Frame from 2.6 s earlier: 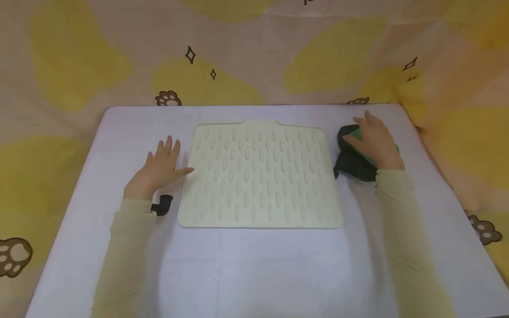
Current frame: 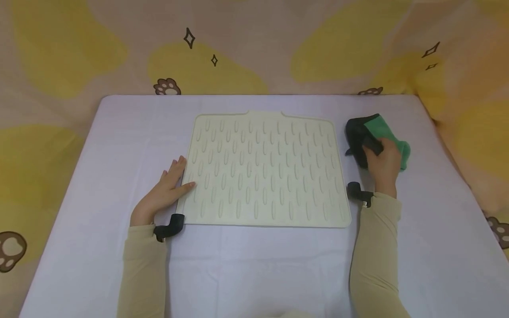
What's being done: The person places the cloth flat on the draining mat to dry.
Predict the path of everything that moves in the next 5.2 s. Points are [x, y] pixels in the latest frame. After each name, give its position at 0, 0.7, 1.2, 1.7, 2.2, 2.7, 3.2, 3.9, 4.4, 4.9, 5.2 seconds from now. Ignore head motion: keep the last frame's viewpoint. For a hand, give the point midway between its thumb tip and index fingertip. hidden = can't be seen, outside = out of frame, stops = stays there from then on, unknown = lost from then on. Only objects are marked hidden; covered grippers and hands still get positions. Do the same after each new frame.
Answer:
green and dark gray cloth: [374, 139] [371, 137] [370, 137] [370, 137] [363, 137] [360, 134] [351, 131] [331, 132] [322, 132] [314, 134] [308, 135]
right hand: [369, 144] [366, 142] [365, 142] [367, 141] [369, 137] [369, 133] [363, 129] [343, 129] [335, 129] [328, 131] [323, 132]

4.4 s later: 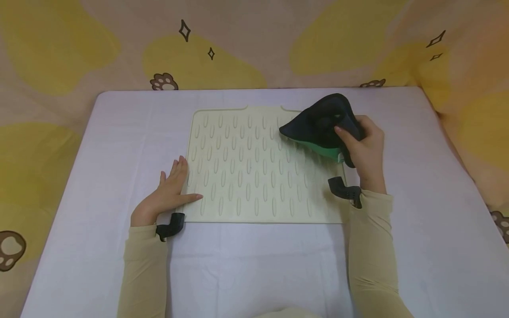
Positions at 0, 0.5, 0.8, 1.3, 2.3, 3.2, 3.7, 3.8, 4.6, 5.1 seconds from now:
green and dark gray cloth: [323, 126] [314, 129] [308, 130] [300, 133] [279, 144] [272, 148] [267, 151] [264, 161] [266, 168] [267, 168]
right hand: [337, 124] [329, 125] [324, 127] [316, 131] [296, 140] [290, 143] [282, 149] [276, 156] [269, 181] [278, 175]

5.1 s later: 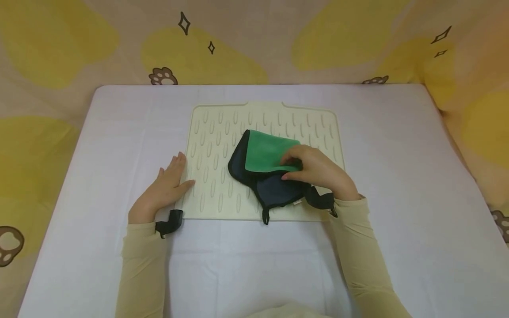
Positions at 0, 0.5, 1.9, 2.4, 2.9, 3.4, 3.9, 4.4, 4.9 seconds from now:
left hand: [183, 167] [256, 167] [237, 155] [228, 153] [234, 162] [229, 168] [226, 162] [223, 163] [219, 156]
right hand: [279, 173] [278, 169] [295, 154] [304, 150] [299, 152] [296, 170] [295, 179] [300, 172] [303, 158]

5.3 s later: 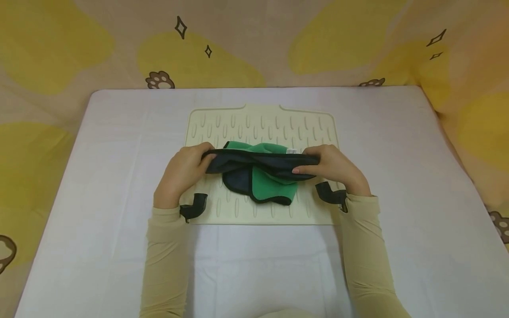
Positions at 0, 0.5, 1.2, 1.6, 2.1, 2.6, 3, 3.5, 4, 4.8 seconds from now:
green and dark gray cloth: [262, 168] [260, 168] [264, 167] [264, 169] [264, 170] [269, 145] [271, 143] [274, 143] [274, 145] [268, 157]
left hand: [211, 156] [207, 154] [221, 165] [230, 167] [232, 167] [223, 143] [226, 153] [225, 152] [220, 158] [224, 164]
right hand: [299, 170] [298, 178] [307, 165] [292, 169] [290, 168] [303, 140] [303, 150] [324, 144] [321, 158] [314, 167]

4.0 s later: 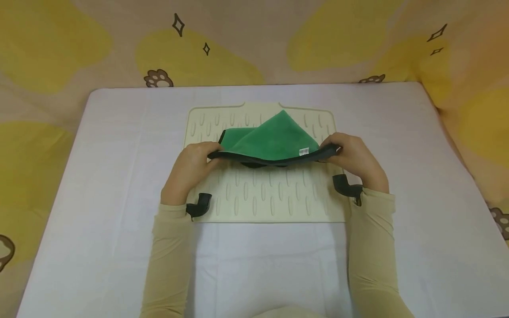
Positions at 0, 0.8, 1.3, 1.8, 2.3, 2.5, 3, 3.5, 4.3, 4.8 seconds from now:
green and dark gray cloth: [273, 143] [268, 156] [268, 156] [267, 156] [267, 149] [266, 150] [264, 142] [266, 153] [262, 155] [257, 156]
left hand: [219, 157] [223, 163] [215, 150] [209, 151] [202, 143] [199, 142] [193, 133] [203, 149] [214, 149] [210, 150]
right hand: [321, 156] [313, 165] [309, 148] [308, 154] [310, 145] [309, 147] [310, 138] [307, 152] [304, 155] [297, 167]

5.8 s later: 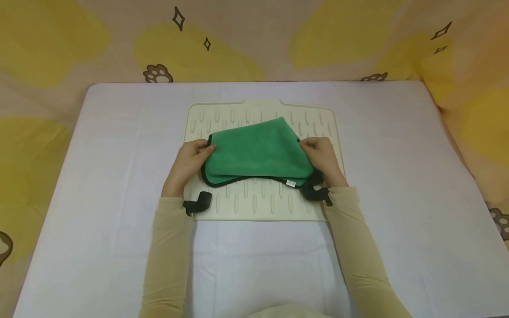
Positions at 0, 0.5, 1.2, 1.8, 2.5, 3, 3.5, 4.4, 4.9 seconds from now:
green and dark gray cloth: [258, 153] [264, 149] [263, 150] [262, 150] [262, 151] [262, 151] [262, 149] [264, 161] [265, 169]
left hand: [212, 147] [205, 146] [204, 146] [203, 146] [201, 181] [205, 184] [201, 183] [199, 206] [199, 190]
right hand: [296, 144] [316, 133] [318, 130] [308, 148] [312, 191] [313, 194] [316, 185] [323, 204] [322, 199]

